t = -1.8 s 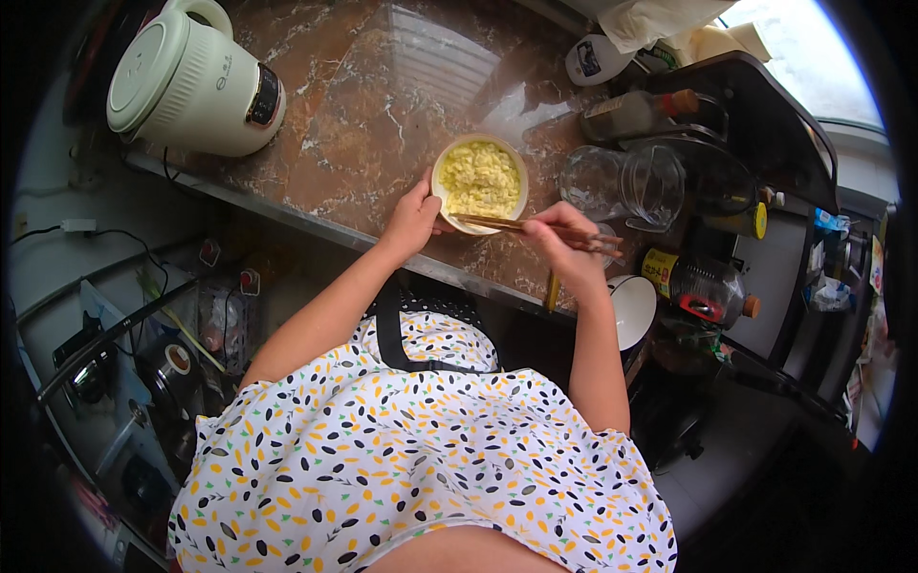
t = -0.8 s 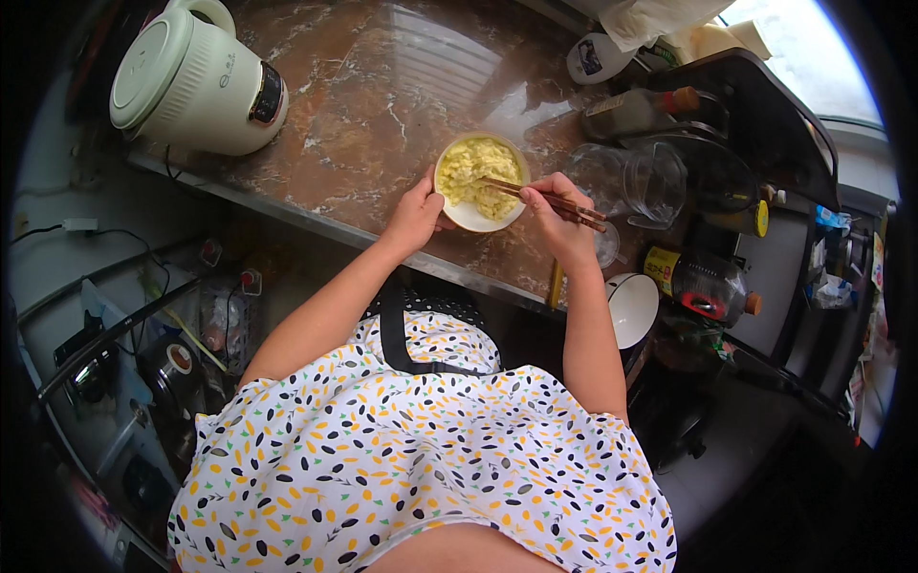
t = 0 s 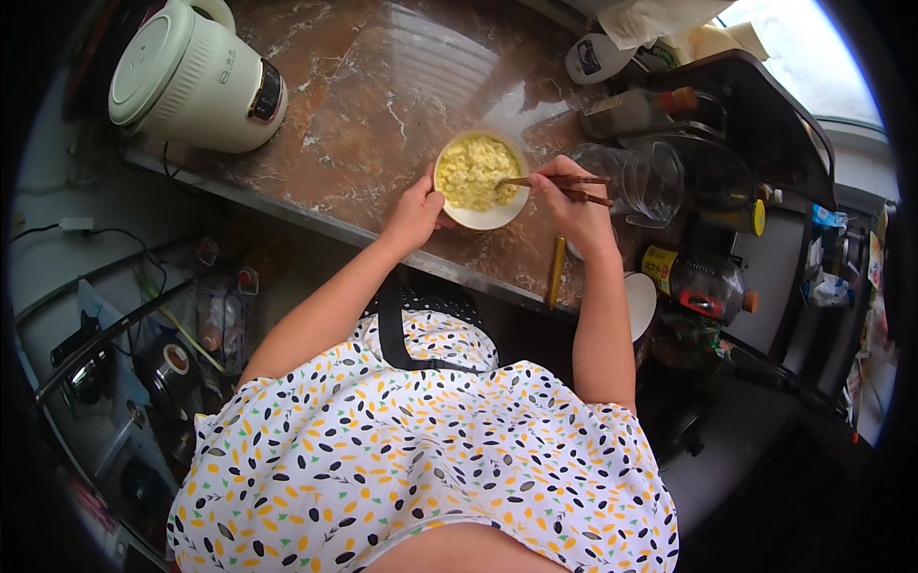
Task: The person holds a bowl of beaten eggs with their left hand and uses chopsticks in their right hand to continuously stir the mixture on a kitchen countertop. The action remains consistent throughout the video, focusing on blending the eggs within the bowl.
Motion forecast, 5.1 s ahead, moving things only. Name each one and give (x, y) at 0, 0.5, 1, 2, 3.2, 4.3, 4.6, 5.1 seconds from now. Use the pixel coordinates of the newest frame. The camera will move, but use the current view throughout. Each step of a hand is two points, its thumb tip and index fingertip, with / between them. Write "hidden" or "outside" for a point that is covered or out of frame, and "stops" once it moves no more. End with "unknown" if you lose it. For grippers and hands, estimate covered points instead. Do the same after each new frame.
pair of brown wooden chopsticks: (554, 185) (520, 221) (499, 265) (505, 250) (517, 236) (518, 216) (535, 218) (533, 201)
right hand: (537, 184)/(542, 187) (517, 220)/(522, 218) (494, 252)/(499, 249) (496, 243)/(502, 237) (505, 216)/(509, 228) (508, 206)/(510, 214) (533, 196)/(526, 211) (530, 188)/(524, 201)

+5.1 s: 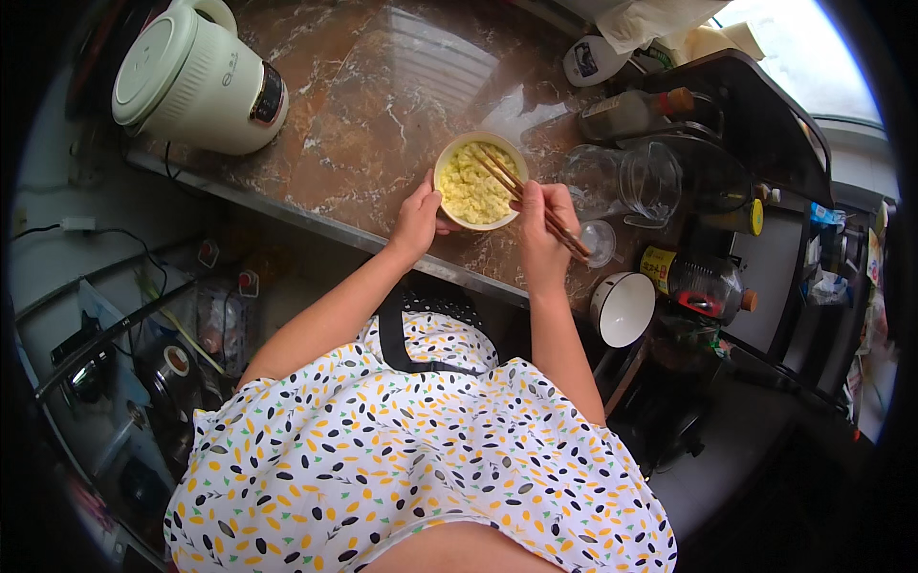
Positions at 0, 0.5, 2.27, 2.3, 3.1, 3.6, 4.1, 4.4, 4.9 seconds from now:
pair of brown wooden chopsticks: (532, 203) (530, 206) (538, 233) (531, 229) (521, 224) (549, 243) (482, 246) (521, 242) (524, 245)
right hand: (529, 191)/(524, 203) (514, 199)/(517, 203) (528, 218)/(530, 219) (521, 217)/(523, 219) (509, 212)/(512, 212) (535, 229)/(537, 229) (474, 237)/(480, 232) (512, 236)/(516, 229) (513, 228)/(518, 237)

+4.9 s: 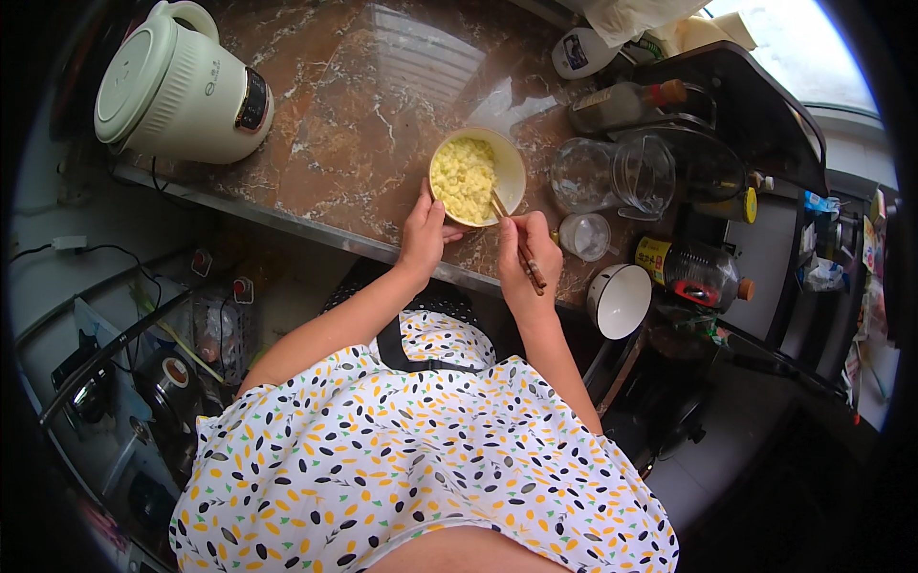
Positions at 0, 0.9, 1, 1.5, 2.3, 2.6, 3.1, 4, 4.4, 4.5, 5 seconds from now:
pair of brown wooden chopsticks: (518, 241) (546, 221) (536, 211) (520, 242) (519, 209) (541, 215) (541, 201) (532, 202) (531, 212) (498, 218) (516, 204)
right hand: (506, 224)/(511, 232) (538, 207)/(539, 209) (529, 199)/(529, 200) (510, 239)/(511, 232) (506, 206)/(511, 198) (526, 206)/(527, 199) (521, 193)/(522, 188) (523, 187)/(521, 193) (518, 195)/(517, 203) (493, 201)/(496, 205) (506, 190)/(510, 195)

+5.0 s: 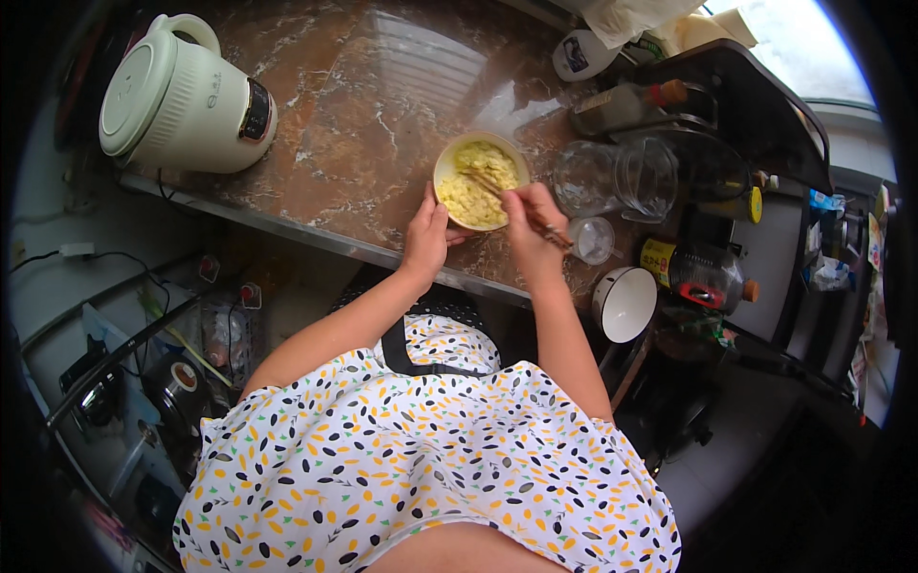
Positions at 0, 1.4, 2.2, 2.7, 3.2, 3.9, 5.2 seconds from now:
pair of brown wooden chopsticks: (518, 209) (541, 204) (518, 203) (544, 206) (545, 218) (545, 214) (551, 225)
left hand: (441, 203)/(433, 183) (439, 201)/(432, 181) (430, 186)/(432, 167) (428, 177)/(429, 158) (430, 175)/(430, 155) (430, 176)/(430, 155) (435, 195)/(431, 170)
right hand: (507, 196)/(512, 201) (522, 197)/(526, 198) (513, 191)/(516, 200) (534, 201)/(537, 204) (526, 208)/(533, 211) (532, 201)/(536, 208) (536, 203)/(543, 214)

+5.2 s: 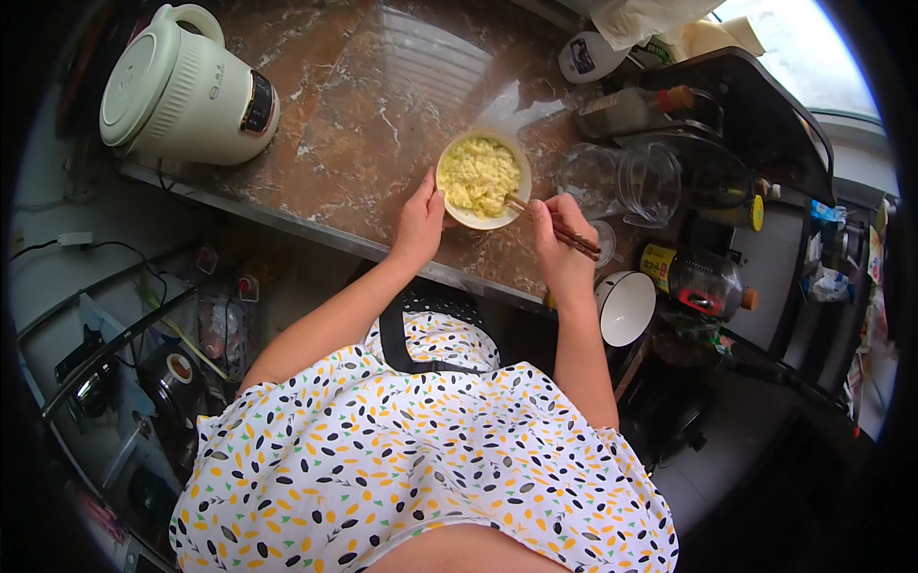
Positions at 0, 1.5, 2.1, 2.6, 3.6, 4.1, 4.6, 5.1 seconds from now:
pair of brown wooden chopsticks: (554, 226) (534, 214) (507, 202) (514, 211) (545, 212) (532, 223) (540, 232) (551, 238)
right hand: (539, 204)/(546, 215) (518, 212)/(523, 204) (498, 196)/(504, 190) (505, 206)/(511, 199) (531, 201)/(532, 202) (521, 212)/(522, 214) (528, 217)/(529, 223) (537, 222)/(541, 232)

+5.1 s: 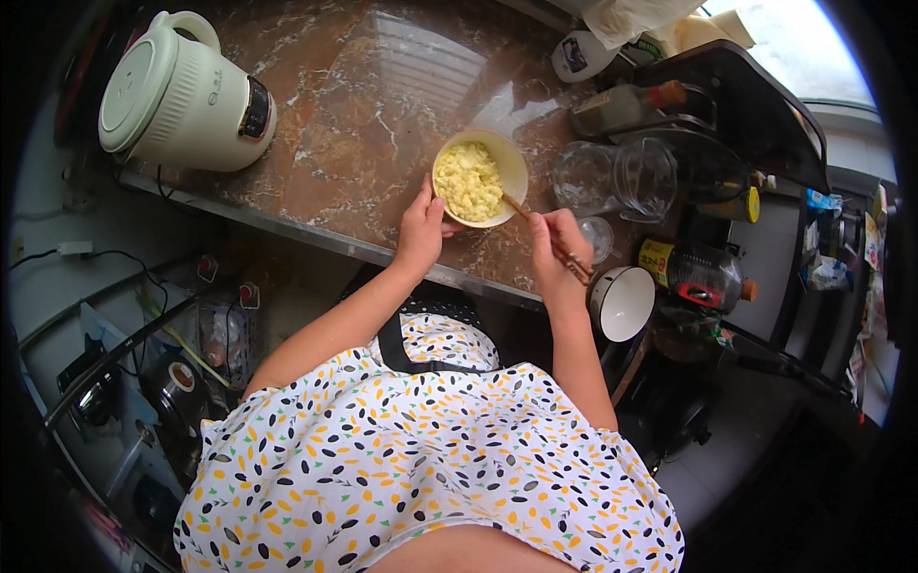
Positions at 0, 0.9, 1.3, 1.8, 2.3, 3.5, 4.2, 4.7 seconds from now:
pair of brown wooden chopsticks: (548, 236) (539, 227) (531, 222) (560, 221) (551, 227) (523, 253) (522, 249) (531, 239)
right hand: (534, 220)/(538, 231) (523, 208)/(519, 219) (527, 206)/(522, 216) (555, 204)/(551, 214) (545, 214)/(542, 222) (511, 236)/(520, 252) (513, 229)/(521, 247) (525, 219)/(531, 242)

